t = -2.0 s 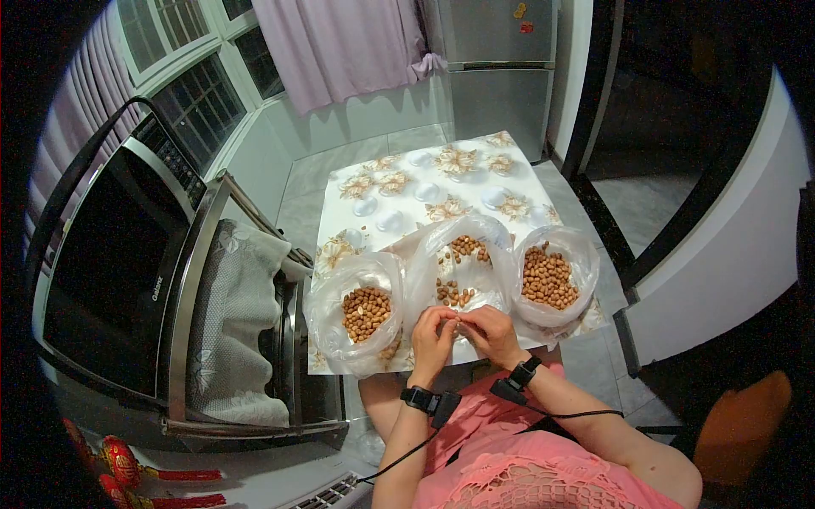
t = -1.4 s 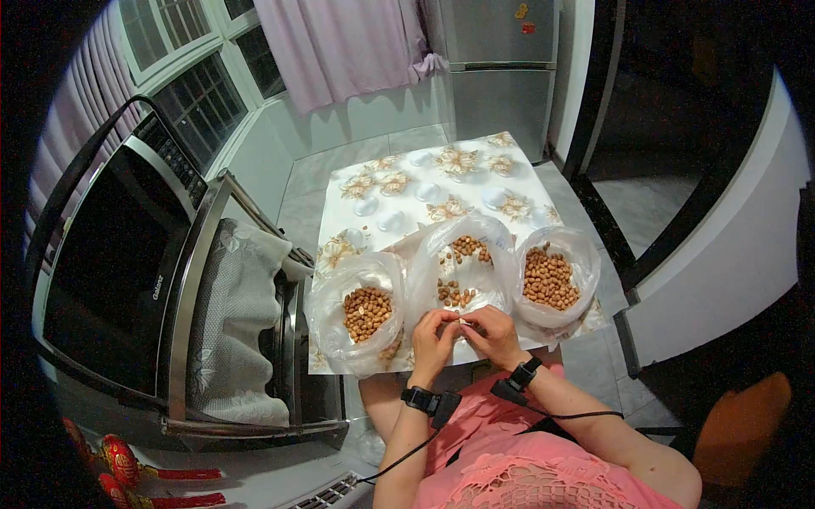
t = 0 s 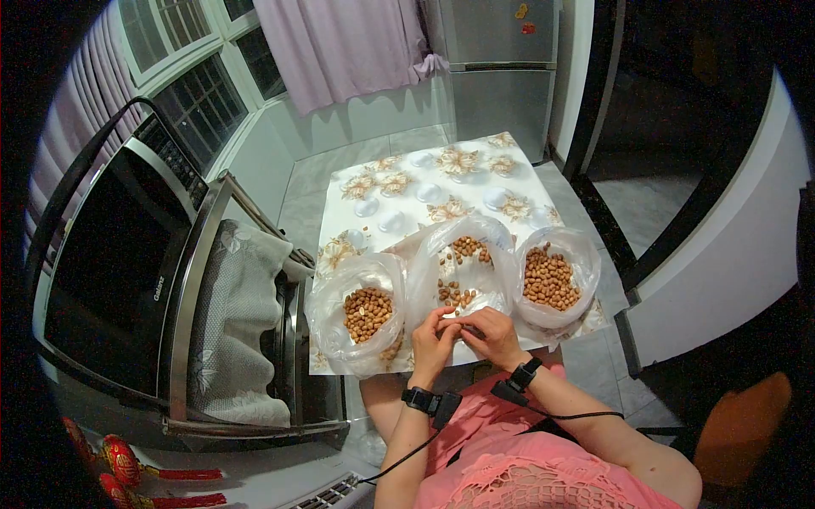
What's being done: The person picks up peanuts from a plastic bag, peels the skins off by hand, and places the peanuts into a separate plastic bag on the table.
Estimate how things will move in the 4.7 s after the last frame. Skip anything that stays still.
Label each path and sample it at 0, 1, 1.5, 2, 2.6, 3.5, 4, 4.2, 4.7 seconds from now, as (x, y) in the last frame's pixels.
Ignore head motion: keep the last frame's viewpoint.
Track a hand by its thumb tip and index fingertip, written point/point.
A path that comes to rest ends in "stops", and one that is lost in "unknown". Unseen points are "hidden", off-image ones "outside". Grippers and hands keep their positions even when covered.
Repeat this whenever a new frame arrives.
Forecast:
peanut: (457, 321) (461, 322) (456, 332) (548, 283) hidden hidden hidden hidden hidden
left hand: (455, 324)/(451, 309) (462, 328)/(458, 317) (462, 332)/(460, 321) (467, 330)/(461, 324) (465, 327)/(459, 321) (462, 324)/(459, 308) (459, 323)/(456, 314) stops
right hand: (462, 331)/(461, 321) (464, 325)/(470, 319) (460, 336)/(465, 330) (549, 287)/(556, 280) (477, 331)/(475, 319) (469, 323)/(466, 304) stops

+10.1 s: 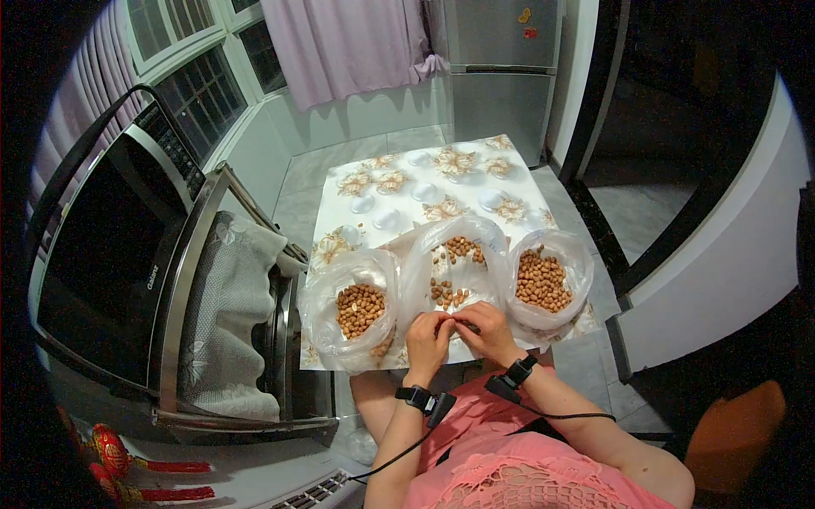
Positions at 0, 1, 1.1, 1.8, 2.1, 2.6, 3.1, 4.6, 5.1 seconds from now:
right hand: (458, 326)/(459, 317) (459, 324)/(459, 313) (458, 325)/(458, 314) (525, 295)/(531, 284) (483, 325)/(482, 313) (456, 326)/(454, 314) stops

